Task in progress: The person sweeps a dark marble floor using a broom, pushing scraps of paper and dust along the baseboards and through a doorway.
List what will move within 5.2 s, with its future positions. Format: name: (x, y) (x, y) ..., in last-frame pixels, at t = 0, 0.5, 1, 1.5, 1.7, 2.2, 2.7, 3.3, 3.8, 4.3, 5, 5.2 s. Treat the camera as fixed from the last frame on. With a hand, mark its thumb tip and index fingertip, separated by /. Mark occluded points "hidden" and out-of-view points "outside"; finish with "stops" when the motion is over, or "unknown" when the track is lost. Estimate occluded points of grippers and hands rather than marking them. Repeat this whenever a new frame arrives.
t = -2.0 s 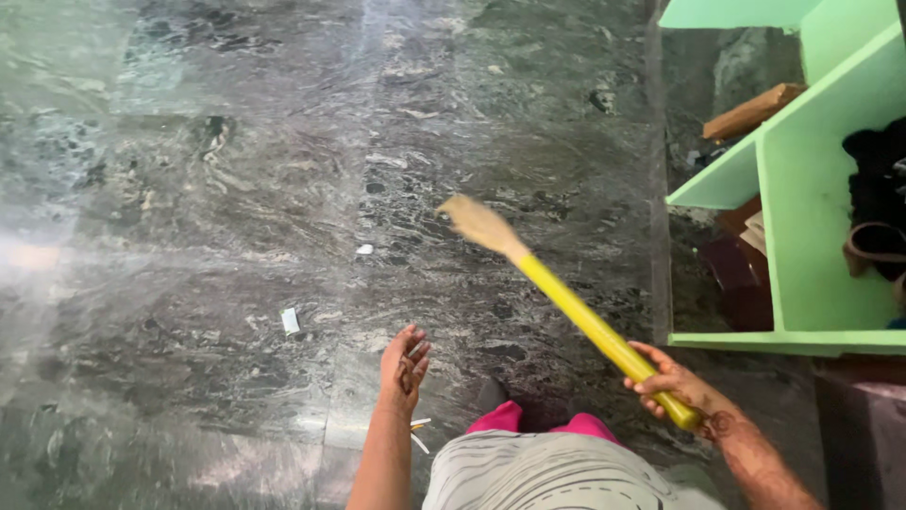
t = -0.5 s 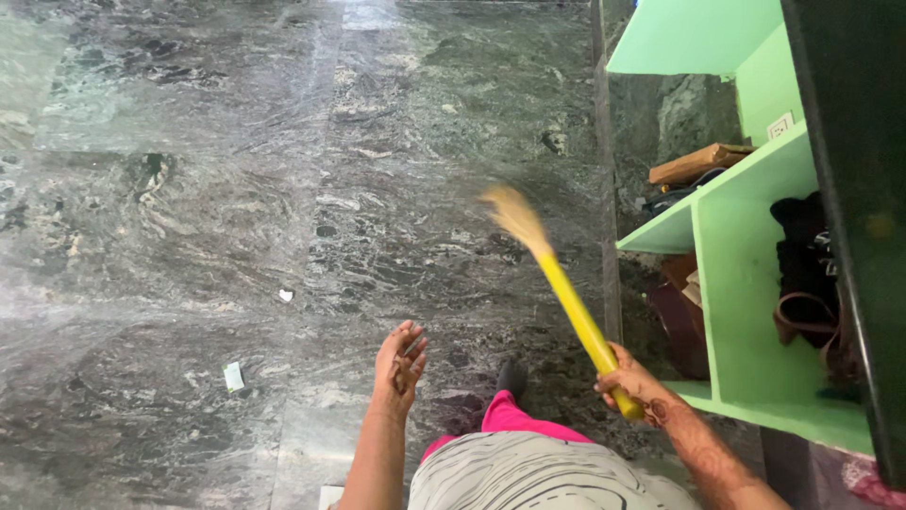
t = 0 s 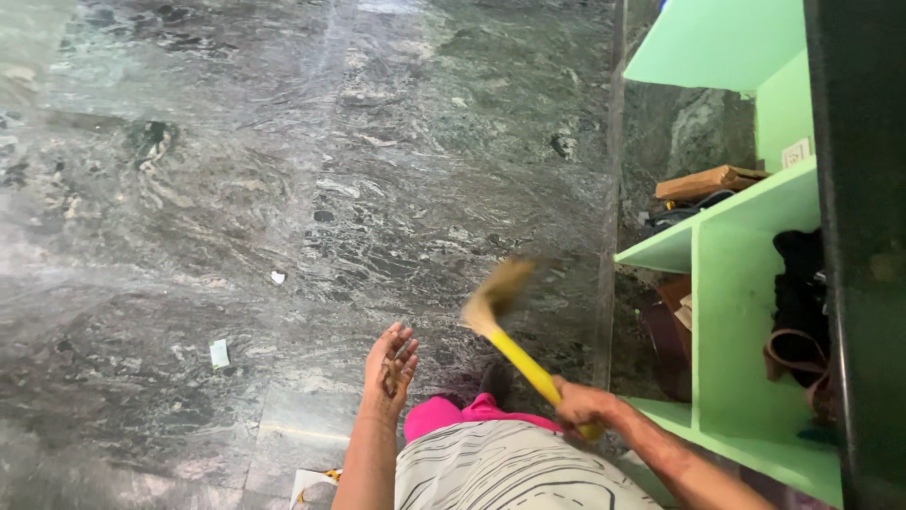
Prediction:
grass broom with yellow handle: (518, 357) (528, 264) (564, 289) (440, 249) (490, 224) (568, 253) (471, 193) (611, 185) (512, 144) (608, 132) (462, 107) (460, 83)
left hand: (390, 335)/(396, 326) (378, 315)/(385, 308) (357, 271)/(365, 267) (329, 243)/(338, 240) (329, 233)/(338, 229) (344, 210)/(352, 207) (349, 197)/(356, 196) (375, 159)/(380, 159) (375, 135)/(379, 136) (371, 122)/(376, 123) (346, 87)/(353, 91) (345, 80)/(352, 84)
right hand: (566, 422)/(550, 387) (574, 369)/(578, 321) (570, 369)/(581, 340) (490, 330)/(496, 289) (517, 310)/(532, 276) (557, 304)/(572, 292) (516, 260)/(528, 236) (591, 229)/(600, 230) (551, 197)/(556, 182) (598, 172)/(604, 172) (498, 153)/(505, 144) (501, 131)/(510, 124)

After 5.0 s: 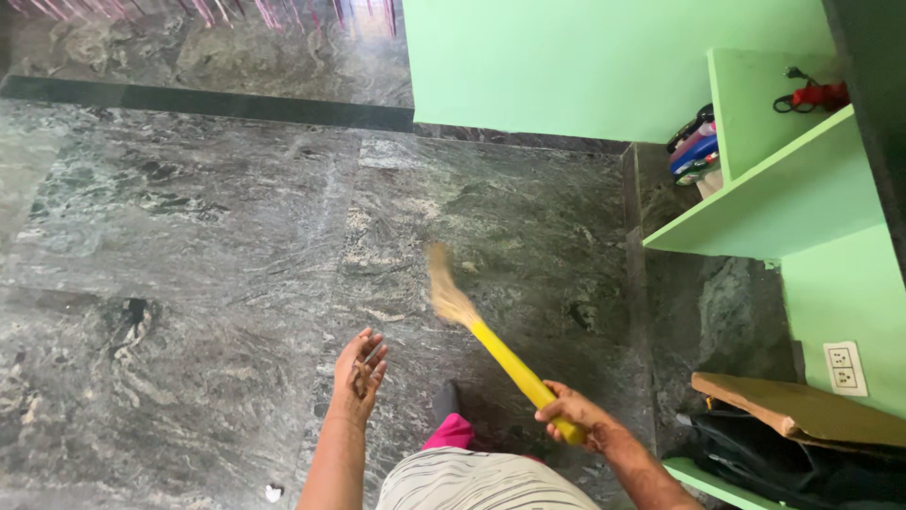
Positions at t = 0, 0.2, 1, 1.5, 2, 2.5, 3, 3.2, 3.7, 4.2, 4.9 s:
grass broom with yellow handle: (491, 343) (490, 322) (557, 337) (503, 263) (618, 281) (479, 252) (612, 240) (593, 249) (428, 230) (580, 205) (414, 200)
left hand: (363, 339)/(369, 330) (360, 327)/(367, 320) (382, 301)/(389, 296) (394, 286)/(399, 283) (399, 276)/(402, 272) (389, 267)/(393, 264) (377, 238)/(384, 238) (359, 234)/(367, 234) (346, 224)/(354, 224) (354, 221)/(361, 221) (348, 212)/(354, 212)
right hand: (541, 418)/(541, 384) (546, 403)/(548, 370) (549, 400)/(554, 391) (562, 334)/(565, 307) (611, 326)/(615, 330) (537, 305)/(536, 288) (602, 282)/(606, 279) (585, 293)/(588, 298) (479, 283)/(485, 267) (613, 249)/(577, 251) (491, 251)/(483, 225)

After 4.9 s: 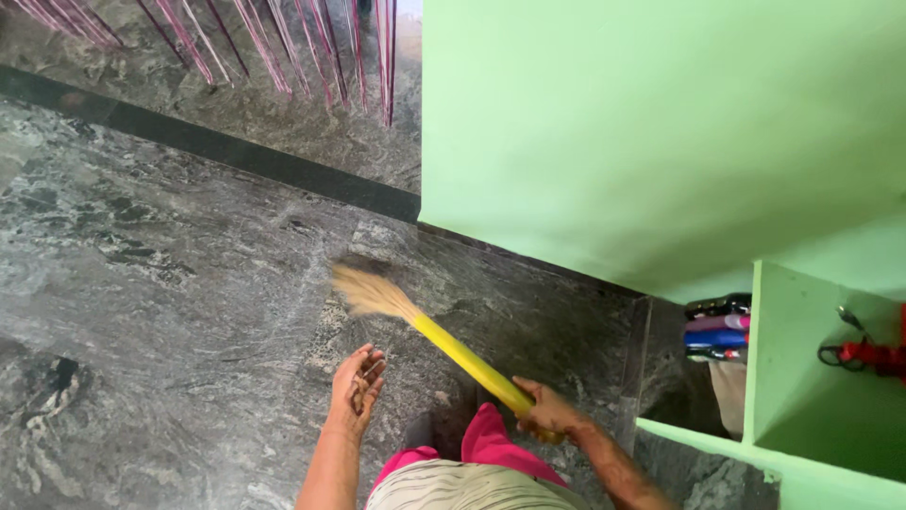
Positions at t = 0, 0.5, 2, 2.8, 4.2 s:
grass broom with yellow handle: (439, 336) (575, 335) (463, 322) (444, 250) (274, 179)
left hand: (362, 354)/(369, 347) (373, 359)/(376, 351) (337, 402)/(337, 393) (280, 415)/(285, 403) (299, 399)/(299, 395)
right hand: (522, 426)/(514, 379) (621, 386)/(614, 374) (519, 360)/(505, 337) (491, 285)/(489, 279) (336, 179)/(337, 177)

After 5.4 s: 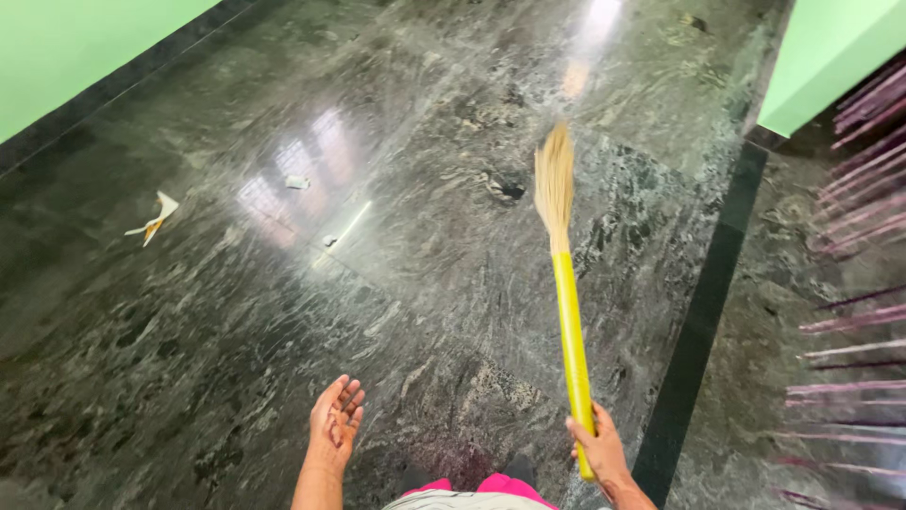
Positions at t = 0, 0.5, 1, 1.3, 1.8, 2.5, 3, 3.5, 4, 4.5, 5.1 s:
grass broom with yellow handle: (568, 297) (451, 303) (391, 383) (423, 290) (362, 202) (348, 191) (294, 164) (267, 258) (333, 168) (210, 225) (335, 109)
small crumpled white paper scrap: (330, 241) (330, 241) (330, 241) (330, 241) (330, 241) (330, 241) (330, 241) (330, 241) (330, 241) (330, 241) (297, 83)
left hand: (339, 384)/(346, 379) (310, 385)/(318, 377) (260, 394)/(264, 385) (243, 370)/(246, 363) (231, 340)/(234, 335) (179, 306)/(184, 304) (163, 306)/(169, 304) (152, 300)/(159, 298) (142, 300)/(149, 298) (139, 291)/(146, 290) (153, 252)/(161, 252)
right hand: (570, 421)/(578, 410) (514, 390)/(527, 378) (475, 365)/(476, 355) (501, 309)/(511, 298) (415, 235)/(430, 234) (398, 205)/(413, 202) (346, 203)/(363, 198) (344, 232)/(350, 227) (352, 203)/(374, 203) (291, 210)/(299, 203) (353, 138)/(376, 139)

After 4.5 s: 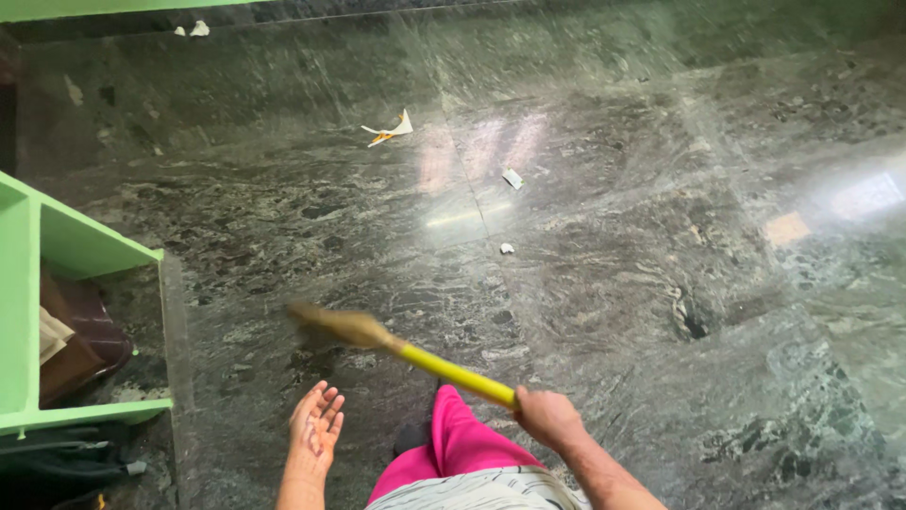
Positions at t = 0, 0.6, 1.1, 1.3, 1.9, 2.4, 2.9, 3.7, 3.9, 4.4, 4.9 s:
grass broom with yellow handle: (422, 358) (624, 290) (470, 217) (436, 241) (554, 181) (373, 176) (487, 153) (373, 135) (434, 120) (495, 25) (379, 87)
small crumpled white paper scrap: (507, 248) (587, 197) (704, 121) stops
left hand: (316, 394)/(321, 386) (353, 352)/(357, 347) (345, 290)/(349, 287) (335, 262)/(339, 259) (277, 223)/(282, 221) (281, 181)/(287, 182) (269, 166)/(275, 168) (266, 147)/(271, 149) (262, 131)/(267, 134) (263, 115)/(267, 118) (277, 103)/(281, 107)
right hand: (516, 412)/(528, 404) (629, 348)/(652, 365) (546, 274)/(558, 267) (527, 271)/(536, 263) (537, 231)/(557, 241) (455, 205)/(465, 198) (514, 192)/(532, 198) (452, 146)/(459, 144) (486, 144)/(499, 147) (489, 79)/(512, 83) (456, 88)/(460, 86)

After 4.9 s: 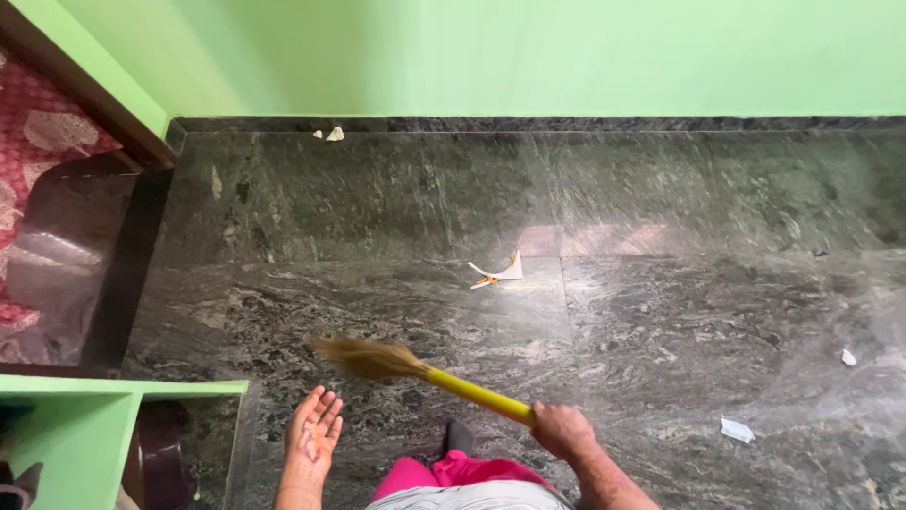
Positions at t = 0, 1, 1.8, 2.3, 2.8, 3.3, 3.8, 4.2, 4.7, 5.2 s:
grass broom with yellow handle: (444, 380) (435, 263) (550, 231) (395, 247) (507, 169) (391, 194) (499, 170) (498, 144) (409, 183) (484, 159)
left hand: (313, 397)/(319, 391) (295, 316)/(300, 312) (289, 251)/(295, 251) (278, 221)/(284, 220) (282, 219)/(289, 220) (291, 191)/(299, 193) (294, 179)/(301, 182) (302, 168)/(311, 171) (289, 151)/(298, 156) (264, 149)/(272, 154)
right hand: (538, 426)/(546, 417) (490, 329)/(506, 326) (546, 287)/(555, 291) (481, 251)/(490, 243) (505, 215)/(528, 224) (459, 222)/(473, 215) (522, 217)/(537, 222) (493, 194)/(511, 203) (450, 217)/(466, 217) (461, 189)/(472, 201)

